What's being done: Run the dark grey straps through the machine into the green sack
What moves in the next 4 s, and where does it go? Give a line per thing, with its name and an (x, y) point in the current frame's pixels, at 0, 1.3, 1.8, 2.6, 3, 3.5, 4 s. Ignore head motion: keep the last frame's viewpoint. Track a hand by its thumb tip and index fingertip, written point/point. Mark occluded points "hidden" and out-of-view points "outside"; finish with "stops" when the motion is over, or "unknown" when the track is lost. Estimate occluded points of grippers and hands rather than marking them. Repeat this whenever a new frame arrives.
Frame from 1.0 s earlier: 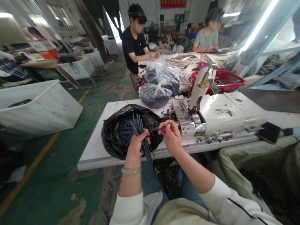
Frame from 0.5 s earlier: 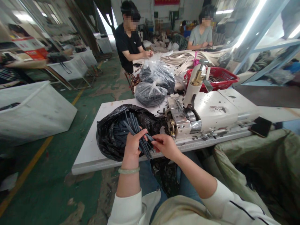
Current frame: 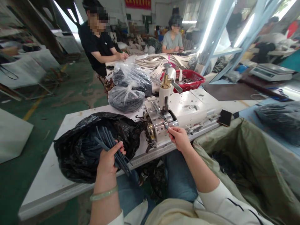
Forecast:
bundle of dark grey straps: (113, 149) (119, 148) (117, 148) (114, 149) (119, 149) (115, 152) (120, 157)
dark grey strap: (166, 126) (237, 149) (203, 146) hidden hidden hidden hidden
dark grey strap: hidden hidden hidden hidden hidden (134, 158) (142, 142)
left hand: (124, 144)/(118, 142) (128, 141)/(125, 141) (127, 142)/(123, 142) (122, 140)/(120, 142) (125, 139)/(123, 143) (121, 142)/(120, 146) (131, 153)/(127, 149)
right hand: (168, 128)/(168, 133) (240, 154)/(241, 148) (203, 148)/(200, 146) (225, 150)/(229, 144) (139, 173)/(138, 162) (133, 157)/(133, 163) (139, 144)/(139, 142)

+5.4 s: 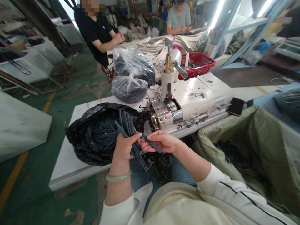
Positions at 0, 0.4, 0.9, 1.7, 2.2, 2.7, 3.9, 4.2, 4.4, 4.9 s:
bundle of dark grey straps: (131, 137) (127, 137) (128, 138) (135, 141) (120, 141) (121, 138) (120, 138) (119, 138) (120, 136) (134, 141)
dark grey strap: (152, 143) (170, 112) (175, 109) hidden hidden hidden hidden hidden hidden hidden
dark grey strap: hidden hidden hidden hidden (140, 130) (139, 147) (169, 112) (183, 111) (232, 119) hidden
left hand: (143, 135)/(138, 133) (137, 133)/(131, 130) (139, 133)/(132, 131) (146, 137)/(142, 137) (128, 133)/(124, 132) (130, 132)/(124, 132) (133, 133)/(124, 131) (132, 133)/(125, 131) (131, 133)/(124, 131) (147, 138)/(141, 136)
right hand: (146, 139)/(143, 143) (170, 113)/(170, 120) (175, 108)/(175, 114) (135, 130)/(135, 127) (147, 122)/(150, 126) (143, 141)/(138, 151) (170, 112)/(170, 118) (185, 110)/(183, 115) (228, 122)/(227, 123) (136, 130)/(137, 133)

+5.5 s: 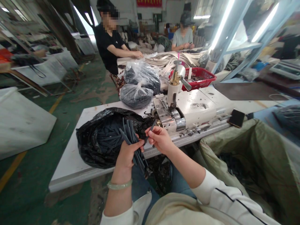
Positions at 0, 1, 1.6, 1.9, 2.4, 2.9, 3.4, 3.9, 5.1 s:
bundle of dark grey straps: (134, 144) (136, 145) (133, 145) (132, 144) (133, 143) (143, 146) (129, 146) (124, 146) (119, 143)
dark grey strap: (150, 134) (151, 137) (163, 127) (174, 119) (208, 121) hidden hidden hidden hidden
dark grey strap: hidden hidden hidden hidden hidden hidden (139, 138) (144, 134) (151, 139)
left hand: (145, 141)/(139, 138) (147, 144)/(141, 139) (145, 142)/(139, 139) (143, 141)/(137, 138) (144, 141)/(138, 138) (154, 141)/(149, 141) (135, 136)/(134, 139) (134, 140)/(129, 139) (131, 138)/(125, 138)
right hand: (148, 133)/(147, 132) (153, 128)/(149, 128) (163, 125)/(161, 130) (175, 120)/(174, 126) (209, 123)/(204, 126) (157, 129)/(154, 123) (147, 128)/(146, 135) (156, 127)/(153, 131) (155, 141)/(154, 149)

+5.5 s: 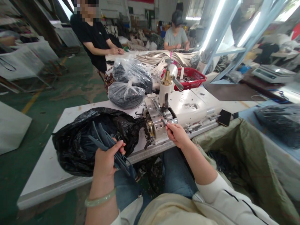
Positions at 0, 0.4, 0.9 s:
bundle of dark grey straps: (112, 149) (111, 148) (121, 147)
dark grey strap: (166, 124) (175, 120) hidden
left hand: (125, 142)/(117, 141) (124, 142)/(117, 141) (129, 139)/(129, 142)
right hand: (167, 123)/(167, 129) (176, 117)/(175, 123) (215, 143)/(220, 139)

